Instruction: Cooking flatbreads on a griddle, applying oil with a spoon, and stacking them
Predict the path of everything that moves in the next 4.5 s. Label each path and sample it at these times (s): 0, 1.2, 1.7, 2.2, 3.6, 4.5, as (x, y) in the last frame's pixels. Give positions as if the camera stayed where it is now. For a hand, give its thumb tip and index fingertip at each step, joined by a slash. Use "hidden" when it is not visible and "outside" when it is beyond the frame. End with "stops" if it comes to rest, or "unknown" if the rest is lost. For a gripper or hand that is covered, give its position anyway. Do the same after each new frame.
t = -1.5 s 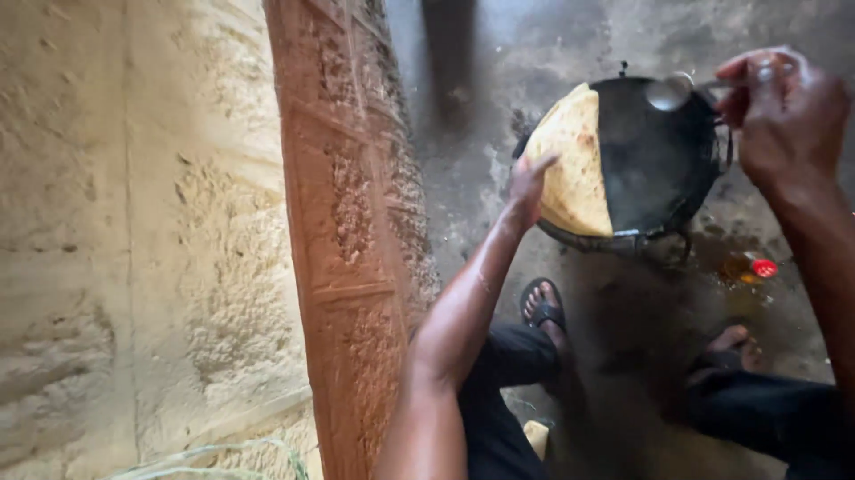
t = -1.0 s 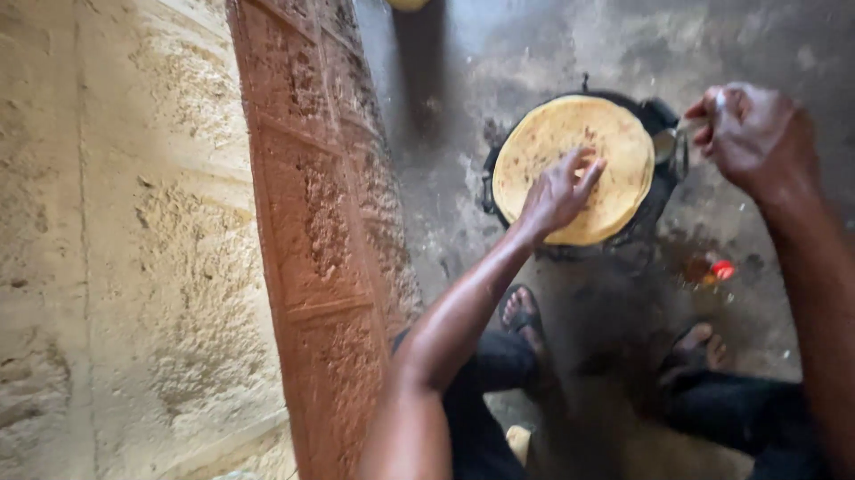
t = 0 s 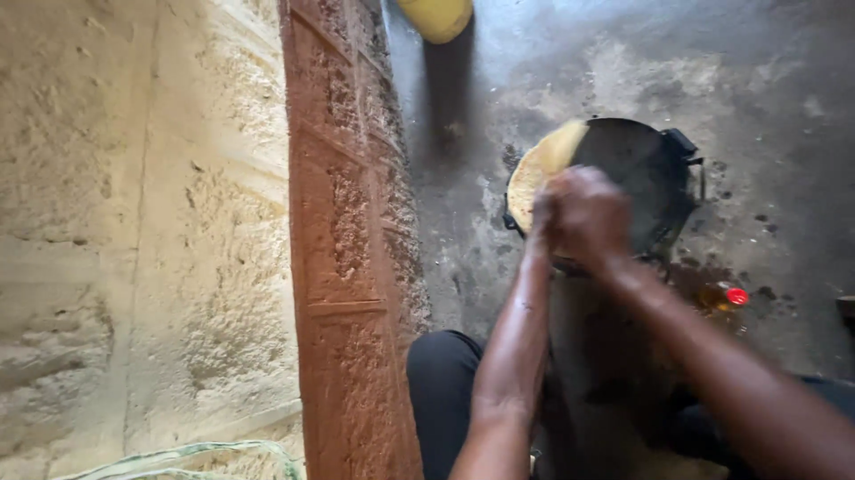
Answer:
stack of browned flatbreads: (541, 177) outside outside outside outside outside
left hand: (558, 169)/(553, 152) outside outside outside outside outside
right hand: (562, 186)/(554, 187) outside outside outside outside outside

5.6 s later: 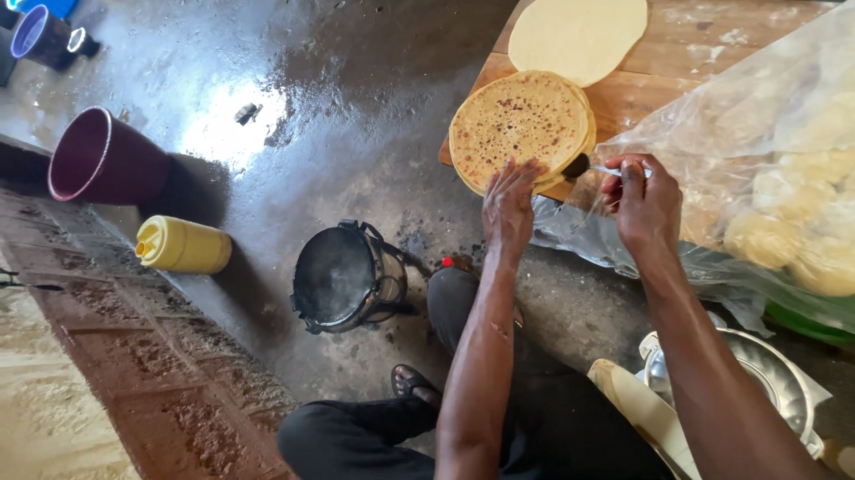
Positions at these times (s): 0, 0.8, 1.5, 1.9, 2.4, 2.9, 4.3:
metal spoon: (604, 169) (554, 168) (555, 178) (555, 178) (555, 178) (555, 178) hidden
pale rolled dough round: (577, 37) (577, 37) (577, 37) (608, 49) (522, 118) (456, 175) (302, 288)
left hand: (531, 185)/(546, 170) (548, 192)/(546, 172) (525, 95)/(527, 86) (518, 82)/(522, 73) (512, 115)/(526, 105) (444, 170)/(454, 160) (295, 268)/(283, 268)
right hand: (629, 163)/(606, 168) (576, 194)/(582, 171) (631, 89)/(637, 88) outside/(672, 10) (553, 157)/(555, 130) (581, 292)/(574, 285) (315, 209)/(312, 214)

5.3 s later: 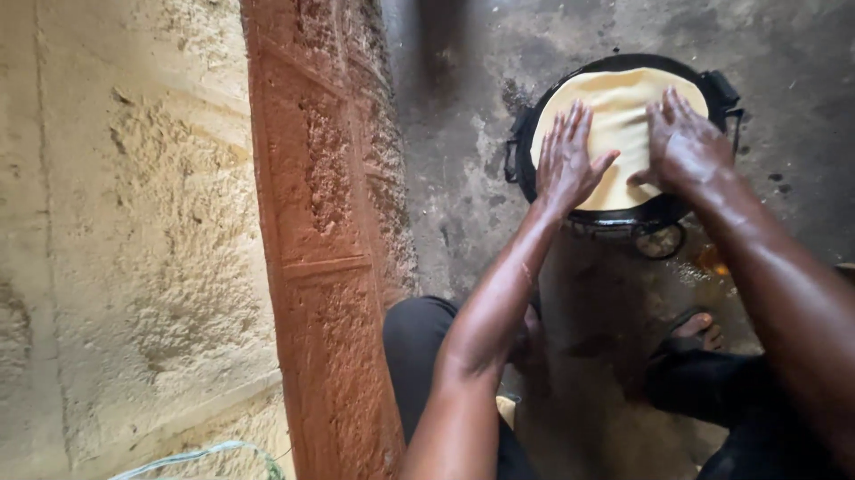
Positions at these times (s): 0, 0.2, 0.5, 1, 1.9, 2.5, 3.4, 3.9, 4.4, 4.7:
left hand: (616, 154)/(588, 106) (606, 174)/(590, 115) (594, 189)/(591, 117) (597, 201)/(590, 118) (608, 139)/(608, 94) (611, 136)/(640, 87) (598, 212)/(608, 118) (716, 228)/(721, 171) outside outside
right hand: (626, 186)/(650, 97) (627, 193)/(654, 100) (627, 189)/(651, 106) (652, 145)/(655, 103) (632, 179)/(656, 127) (633, 173)/(634, 157) (614, 199)/(647, 105) (714, 158)/(766, 102) outside outside

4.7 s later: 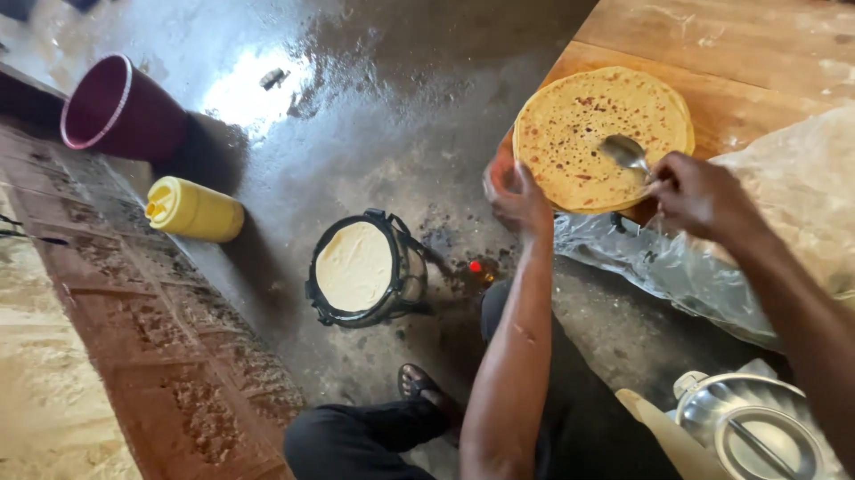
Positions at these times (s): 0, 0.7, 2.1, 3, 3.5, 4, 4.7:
stack of browned flatbreads: (603, 139) (608, 141) (358, 247) (366, 254) (366, 256) (361, 262) (359, 262)
metal spoon: (641, 164) (697, 84) (367, 207) (380, 217) (350, 195) (353, 196) (358, 204)
left hand: (511, 162)/(503, 158) (509, 168)/(529, 177) (331, 270)/(327, 265) (336, 275)/(324, 269) (386, 254)/(367, 234) (392, 236)/(369, 223) (381, 241)/(359, 230)
right hand: (656, 187)/(655, 185) (663, 121)/(684, 117) (371, 217)/(389, 213) (388, 225)/(403, 220) (373, 199)/(366, 197) (379, 193)/(369, 192) (367, 182)/(369, 194)

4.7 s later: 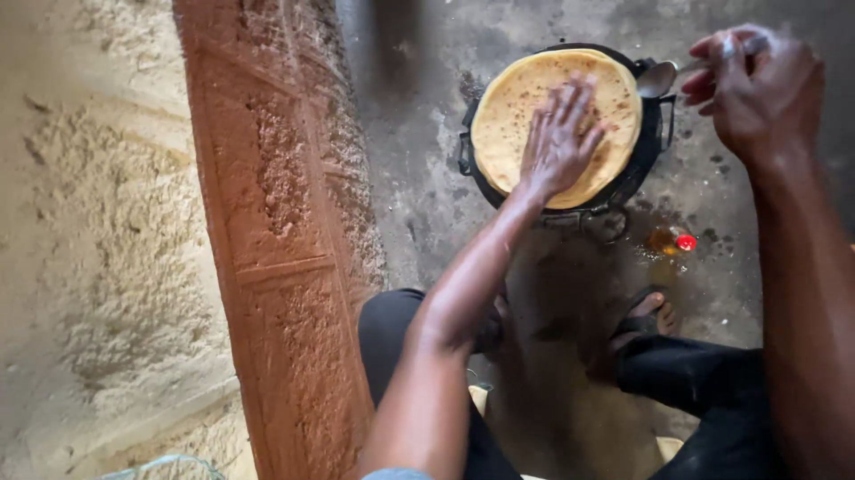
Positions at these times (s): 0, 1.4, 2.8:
stack of browned flatbreads: (556, 128) (534, 124) (535, 125)
oil bottle with red cap: (671, 243) (671, 243) (707, 114)
left hand: (603, 120)/(584, 75) (544, 115)/(542, 104) (547, 113)/(546, 93)

